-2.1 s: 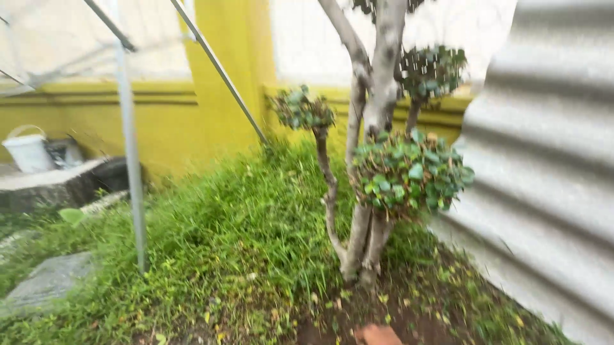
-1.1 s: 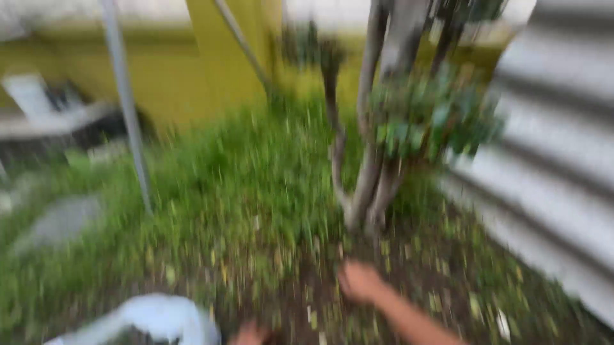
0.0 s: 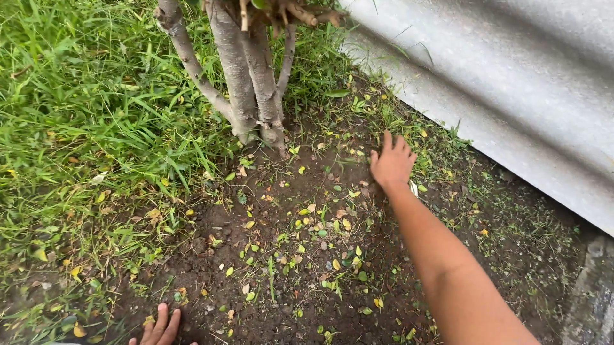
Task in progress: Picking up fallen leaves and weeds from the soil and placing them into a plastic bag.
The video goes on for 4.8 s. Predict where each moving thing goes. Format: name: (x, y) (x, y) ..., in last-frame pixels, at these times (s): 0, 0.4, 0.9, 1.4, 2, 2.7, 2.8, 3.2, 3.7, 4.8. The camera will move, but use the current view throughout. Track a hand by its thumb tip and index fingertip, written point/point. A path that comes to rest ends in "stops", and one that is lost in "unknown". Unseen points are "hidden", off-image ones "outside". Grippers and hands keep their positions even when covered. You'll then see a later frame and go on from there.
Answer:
handful of leafy weeds: hidden hidden hidden (188, 137) (199, 156) (228, 192) (224, 204) (177, 303) hidden outside
left hand: (189, 339)/(180, 309) (197, 344)/(177, 309) outside/(181, 325) outside/(182, 323) outside/(174, 324) outside/(178, 344) outside outside outside outside
right hand: (372, 153)/(386, 133) (364, 156)/(368, 138) (225, 233)/(210, 233) (183, 171)/(138, 169) (206, 163)/(220, 169) (272, 192)/(281, 191) (270, 205)/(278, 203) (234, 255)/(244, 253) outside outside

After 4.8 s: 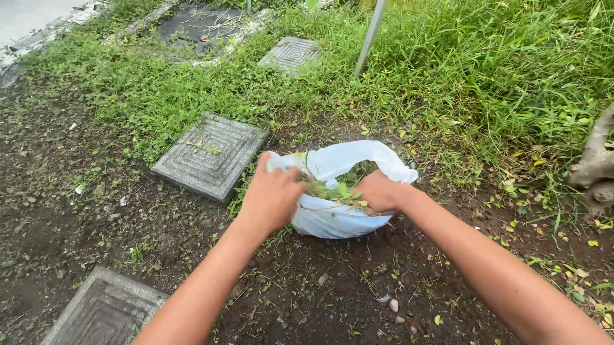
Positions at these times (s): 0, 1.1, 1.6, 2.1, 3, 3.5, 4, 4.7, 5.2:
white plastic bag: (341, 192) (344, 188) (341, 191) (342, 189) (228, 179) (228, 152) (358, 114) (365, 122) (357, 125)
handful of leafy weeds: (341, 194) (324, 177) (324, 177) (324, 177) hidden hidden hidden hidden hidden
left hand: (289, 200)/(299, 192) (285, 190)/(284, 197) (288, 186)/(288, 190) (290, 179)/(295, 182) (101, 125)/(119, 109) (70, 89)/(48, 84) (260, 141)/(255, 115) (322, 235)/(318, 217) (313, 215)/(311, 219)
right hand: (363, 206)/(356, 199) (339, 189)/(337, 160) (330, 199)/(326, 184) (355, 166)/(360, 139) (320, 88)/(327, 75) (271, 41)/(275, 40) (428, 29)/(423, 33) (438, 100)/(436, 88) (437, 114)/(435, 101)

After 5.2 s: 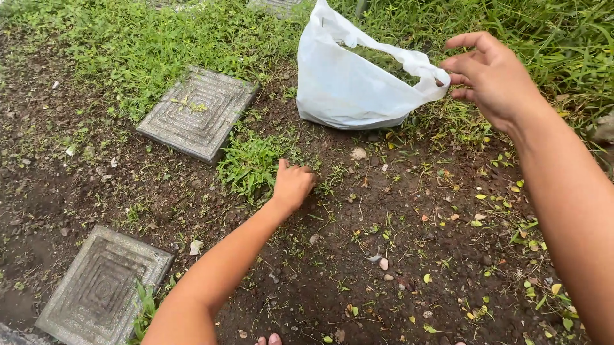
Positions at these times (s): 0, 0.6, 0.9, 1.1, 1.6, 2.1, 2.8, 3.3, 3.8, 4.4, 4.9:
white plastic bag: (357, 79) (367, 87) (364, 91) (367, 84) (365, 84) (365, 83) (367, 83) (363, 90) (367, 88) (364, 90) (361, 91)
left hand: (308, 181)/(306, 186) (370, 104)/(367, 100) (345, 82)/(347, 75) (357, 89)/(363, 78) (340, 194)/(311, 198) (335, 190)/(321, 196) (390, 99)/(370, 114) (355, 74)/(357, 57) (383, 243)/(361, 218) (376, 231)/(366, 227) (386, 224)/(373, 218)
right hand: (450, 62)/(451, 45) (426, 101)/(418, 87) (421, 96)/(413, 81) (439, 72)/(437, 52) (440, 69)/(438, 49) (437, 72)/(433, 52) (429, 78)/(423, 61) (436, 83)/(430, 66) (442, 82)/(437, 65) (435, 83)/(428, 69) (428, 89)/(424, 74)

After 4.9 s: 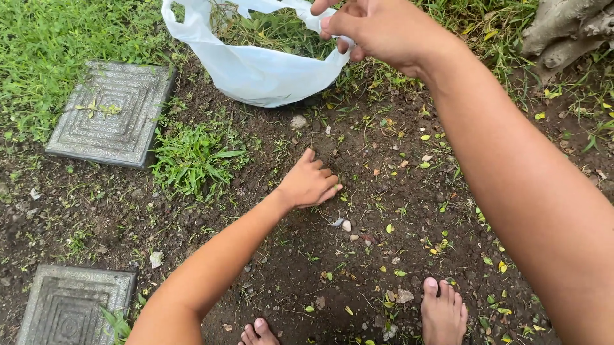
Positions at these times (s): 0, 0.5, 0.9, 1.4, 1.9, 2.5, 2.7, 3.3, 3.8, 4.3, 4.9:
green grass sprig: hidden hidden hidden hidden hidden (462, 179) (462, 179) (462, 179) (463, 176) (465, 171) (457, 72)
left hand: (339, 185)/(327, 182) (339, 181)/(327, 184) (334, 157)/(327, 158) (275, 23)/(257, 23) (302, 80)/(293, 58) (362, 181)/(364, 169) (361, 178)/(362, 174) (372, 141)/(370, 138) (344, 131)/(343, 129) (340, 133)/(338, 130) (284, 60)/(278, 59)
right hand: (325, 30)/(320, 13) (325, 34)/(317, 21) (329, 31)/(318, 21) (327, 34)/(316, 26) (349, 35)/(342, 9) (447, 129)/(433, 116) (483, 150)/(462, 137) (457, 166)/(459, 163) (469, 173)/(466, 166) (463, 167)/(464, 165) (421, 67)/(420, 61)

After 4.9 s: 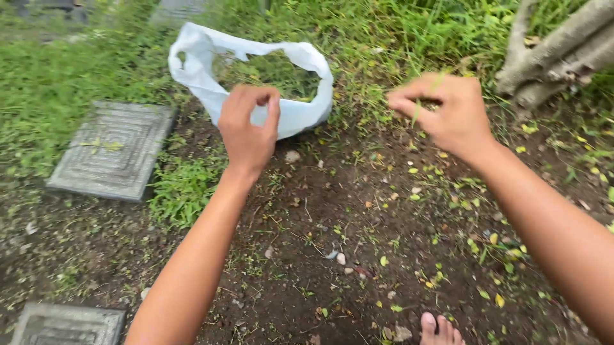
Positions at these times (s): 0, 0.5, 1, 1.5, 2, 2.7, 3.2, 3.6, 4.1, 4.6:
thin weed stems: hidden hidden hidden hidden (484, 260) (525, 282) (528, 246) (522, 221) (530, 251) outside
green grass sprig: hidden hidden hidden hidden hidden hidden hidden (521, 205) (530, 205) (555, 196)
left hand: (278, 100)/(273, 99) (234, 82)/(227, 79) (256, 104)/(264, 95) (453, 245)/(463, 234) (474, 228)/(484, 224) (461, 242)/(471, 242) (459, 238)/(468, 237) (485, 217)/(493, 216) (523, 213)/(524, 201) (557, 196)/(557, 193)
right hand: (393, 106)/(391, 100) (273, 70)/(271, 56) unknown

